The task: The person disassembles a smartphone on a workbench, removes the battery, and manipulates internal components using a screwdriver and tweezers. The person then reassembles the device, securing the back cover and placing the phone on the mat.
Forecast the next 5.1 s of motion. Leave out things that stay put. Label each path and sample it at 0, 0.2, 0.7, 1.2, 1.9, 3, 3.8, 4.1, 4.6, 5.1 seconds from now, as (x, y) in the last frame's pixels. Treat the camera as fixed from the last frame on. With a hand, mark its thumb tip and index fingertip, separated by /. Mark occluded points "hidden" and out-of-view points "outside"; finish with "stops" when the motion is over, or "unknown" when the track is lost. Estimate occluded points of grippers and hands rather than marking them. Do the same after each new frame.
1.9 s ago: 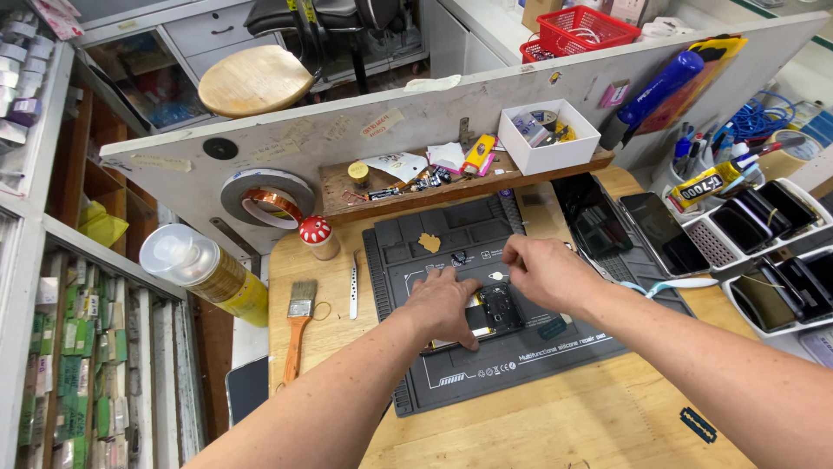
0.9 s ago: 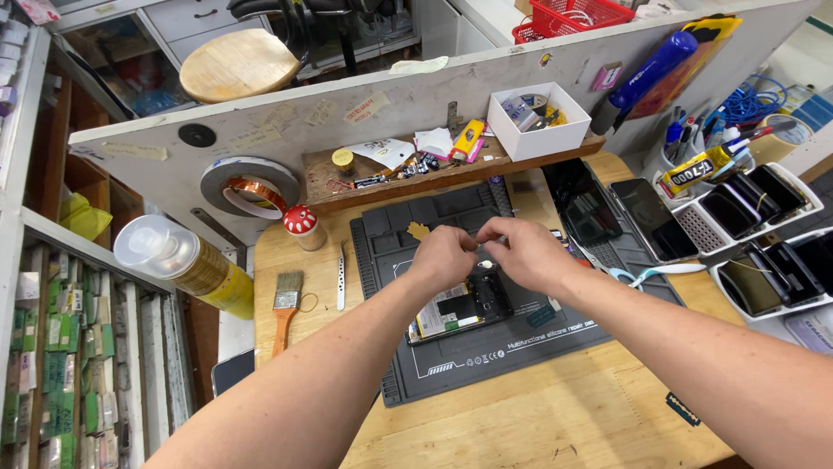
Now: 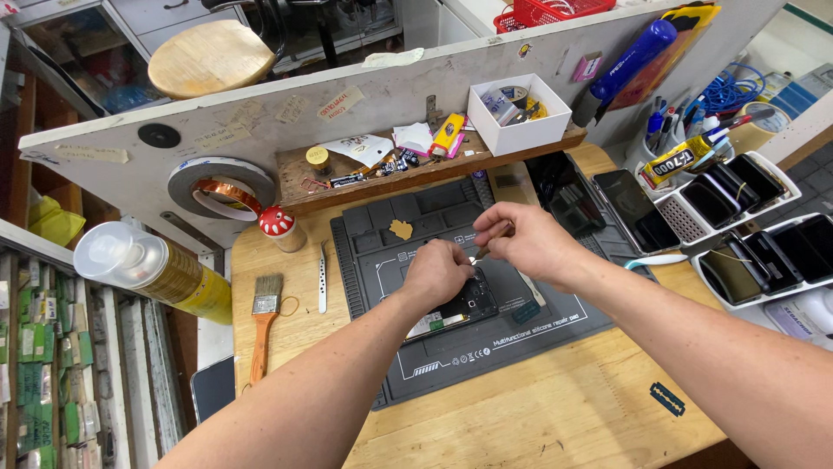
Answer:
gold precision screwdriver: (487, 248) (492, 242) (506, 252) (512, 274) (498, 278) (485, 266) (492, 268) (473, 262) (514, 268) (483, 278)
left hand: (470, 272)/(467, 268) (448, 258)/(449, 256) (366, 248)/(363, 243) (458, 335)/(438, 270) (451, 341)/(440, 285) (450, 343)/(436, 290) (461, 337)/(438, 283) (444, 285)/(444, 283) (352, 242)/(360, 231) (429, 296)/(424, 270)
right hand: (491, 248)/(478, 232) (496, 234)/(491, 219) (503, 248)/(498, 234) (507, 267)/(505, 255) (497, 269)/(499, 258) (478, 268)/(465, 260) (493, 262)/(481, 255) (473, 254)/(465, 244) (513, 261)/(505, 253) (487, 279)/(480, 268)

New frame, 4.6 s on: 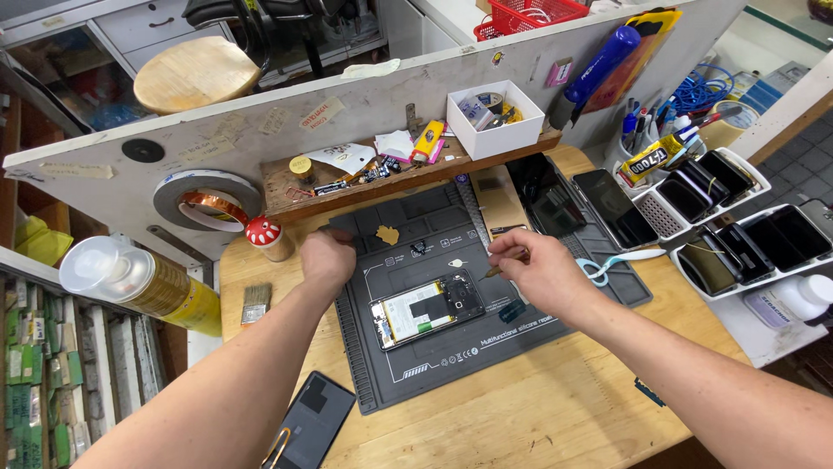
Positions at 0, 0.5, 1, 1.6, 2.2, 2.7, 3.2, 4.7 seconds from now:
gold precision screwdriver: (500, 267) (470, 278) (464, 282) (462, 285) hidden hidden (444, 279) (482, 270)
opened smartphone with exposed battery: (427, 310) (427, 310) (428, 310) (432, 312) (429, 322) (420, 328) stops
left hand: (341, 249)/(348, 238) (418, 299)/(413, 273) (434, 336)/(421, 297) (435, 335)/(446, 305) (431, 338)/(447, 305) (432, 329)/(443, 300) (442, 305)/(446, 296) (348, 249)/(346, 245)
right hand: (498, 261)/(490, 253) (474, 279)/(466, 269) (467, 280)/(459, 271) (462, 276)/(455, 265) (436, 287)/(418, 288) (443, 268)/(433, 265) (456, 279)/(432, 271) (485, 259)/(481, 252)

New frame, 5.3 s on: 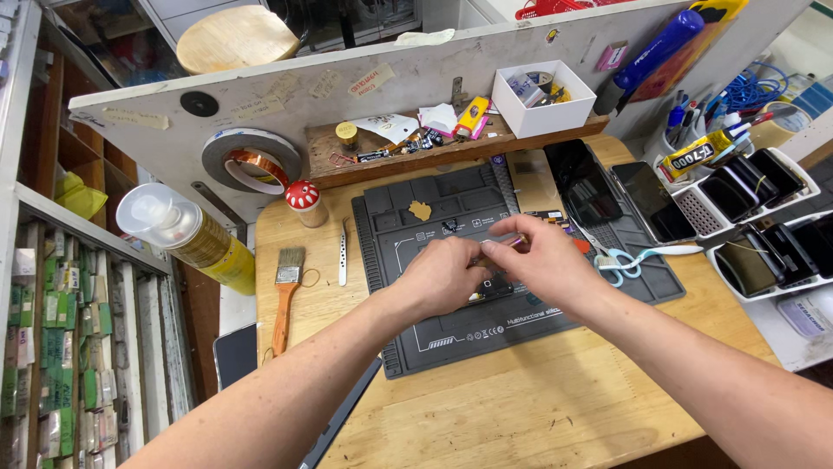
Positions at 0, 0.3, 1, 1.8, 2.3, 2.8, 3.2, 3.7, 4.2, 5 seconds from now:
gold precision screwdriver: (498, 249) (486, 257) (488, 250) (520, 233) (523, 255) (531, 275) (515, 278) hidden hidden hidden
opened smartphone with exposed battery: (476, 292) (476, 292) (476, 292) (476, 292) (476, 292) (481, 281) (471, 289) (467, 283) (448, 304) (466, 282)
left hand: (488, 273)/(487, 269) (477, 277)/(476, 270) (477, 270)/(478, 264) (511, 254)/(510, 253) (514, 283)/(506, 265) (482, 328)/(474, 274) (470, 310)/(457, 278) (461, 304)/(454, 267) (456, 326)/(462, 273) (468, 292)/(476, 283)
right hand: (485, 244)/(484, 233) (736, 153)/(663, 192) outside/(769, 182) (711, 101)/(622, 166) (540, 235)/(528, 243) (534, 264)/(532, 248) (514, 271)/(514, 257) (480, 270)/(501, 271) (480, 266)/(478, 262) (486, 268)/(478, 265)

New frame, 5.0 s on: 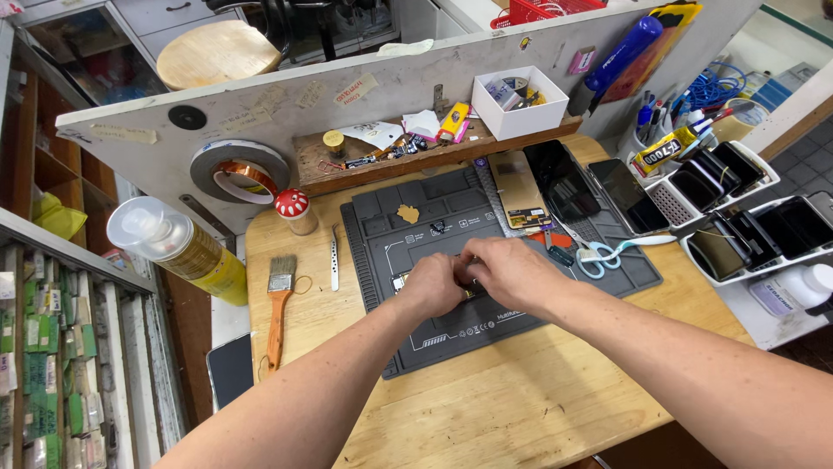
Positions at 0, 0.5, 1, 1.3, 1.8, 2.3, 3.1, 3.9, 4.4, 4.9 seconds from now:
gold precision screwdriver: hidden (492, 251) (510, 247) (525, 261) (518, 274) (516, 276) (490, 266) (494, 270) stops
opened smartphone with exposed battery: (462, 289) (462, 289) (462, 289) (462, 289) (462, 289) (465, 271) (459, 272) stops
left hand: (459, 293)/(467, 284) (470, 296)/(468, 284) (397, 229)/(397, 232) (368, 228)/(367, 222) (444, 264)/(440, 239) (468, 301)/(452, 257) stops
right hand: (476, 268)/(468, 266) (491, 260)/(480, 249) (510, 242)/(506, 228) (525, 259)/(520, 245) (515, 269)/(510, 252) (517, 273)/(511, 259) (493, 267)/(475, 259) (499, 278)/(470, 262) (501, 271)/(495, 268) (502, 273)/(496, 265)

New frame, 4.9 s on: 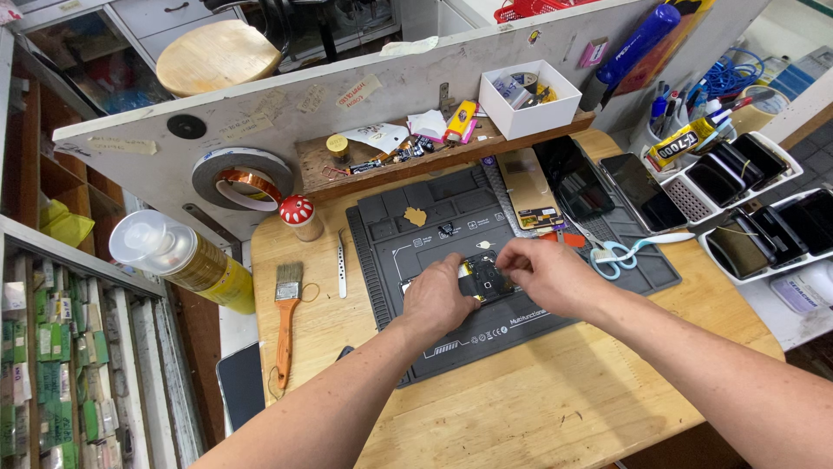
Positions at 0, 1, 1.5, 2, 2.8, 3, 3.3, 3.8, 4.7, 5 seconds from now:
gold precision screwdriver: (505, 272) (523, 264) (528, 272) (524, 279) (513, 264) (518, 265) (515, 270) (527, 258) (521, 252) (508, 256)
left hand: (477, 309)/(458, 263) (365, 233)/(369, 224) (464, 295)/(442, 249) (470, 313)/(451, 261) (476, 311)/(454, 266) (476, 312)/(454, 265) (475, 310)/(452, 262) (488, 292)/(469, 257) (372, 243)/(376, 224) (369, 240)/(373, 219)
right hand: (510, 275)/(503, 268) (524, 260)/(518, 254) (532, 269)/(527, 260) (528, 275)/(518, 263) (518, 272)/(507, 255) (524, 272)/(500, 251) (521, 267)/(503, 258) (531, 254)/(517, 238) (523, 247)/(517, 234) (513, 251)/(512, 245)

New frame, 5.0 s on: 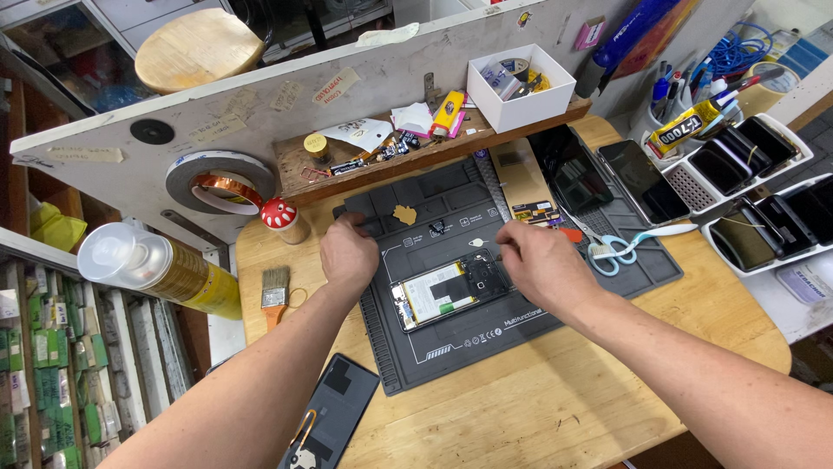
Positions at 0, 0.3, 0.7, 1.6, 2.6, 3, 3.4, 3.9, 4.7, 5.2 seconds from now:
gold precision screwdriver: (501, 254) (487, 255) (501, 249) (489, 248) (500, 248) (499, 242) (486, 248) (483, 248) hidden hidden
left hand: (359, 240)/(363, 218) (358, 238)/(359, 216) (376, 239)/(369, 221) (454, 304)/(438, 258) (456, 303)/(438, 257) (472, 272)/(465, 258) (397, 248)/(401, 243) (362, 243)/(365, 235) (358, 238)/(361, 226) (441, 278)/(438, 275)
right hand: (506, 249)/(505, 242) (495, 249)/(482, 239) (512, 243)/(494, 229) (494, 246)/(479, 236) (502, 240)/(488, 233) (501, 234)/(491, 224) (489, 238)/(481, 231) (483, 238)/(478, 230) (465, 243)/(453, 237) (447, 247)/(449, 239)

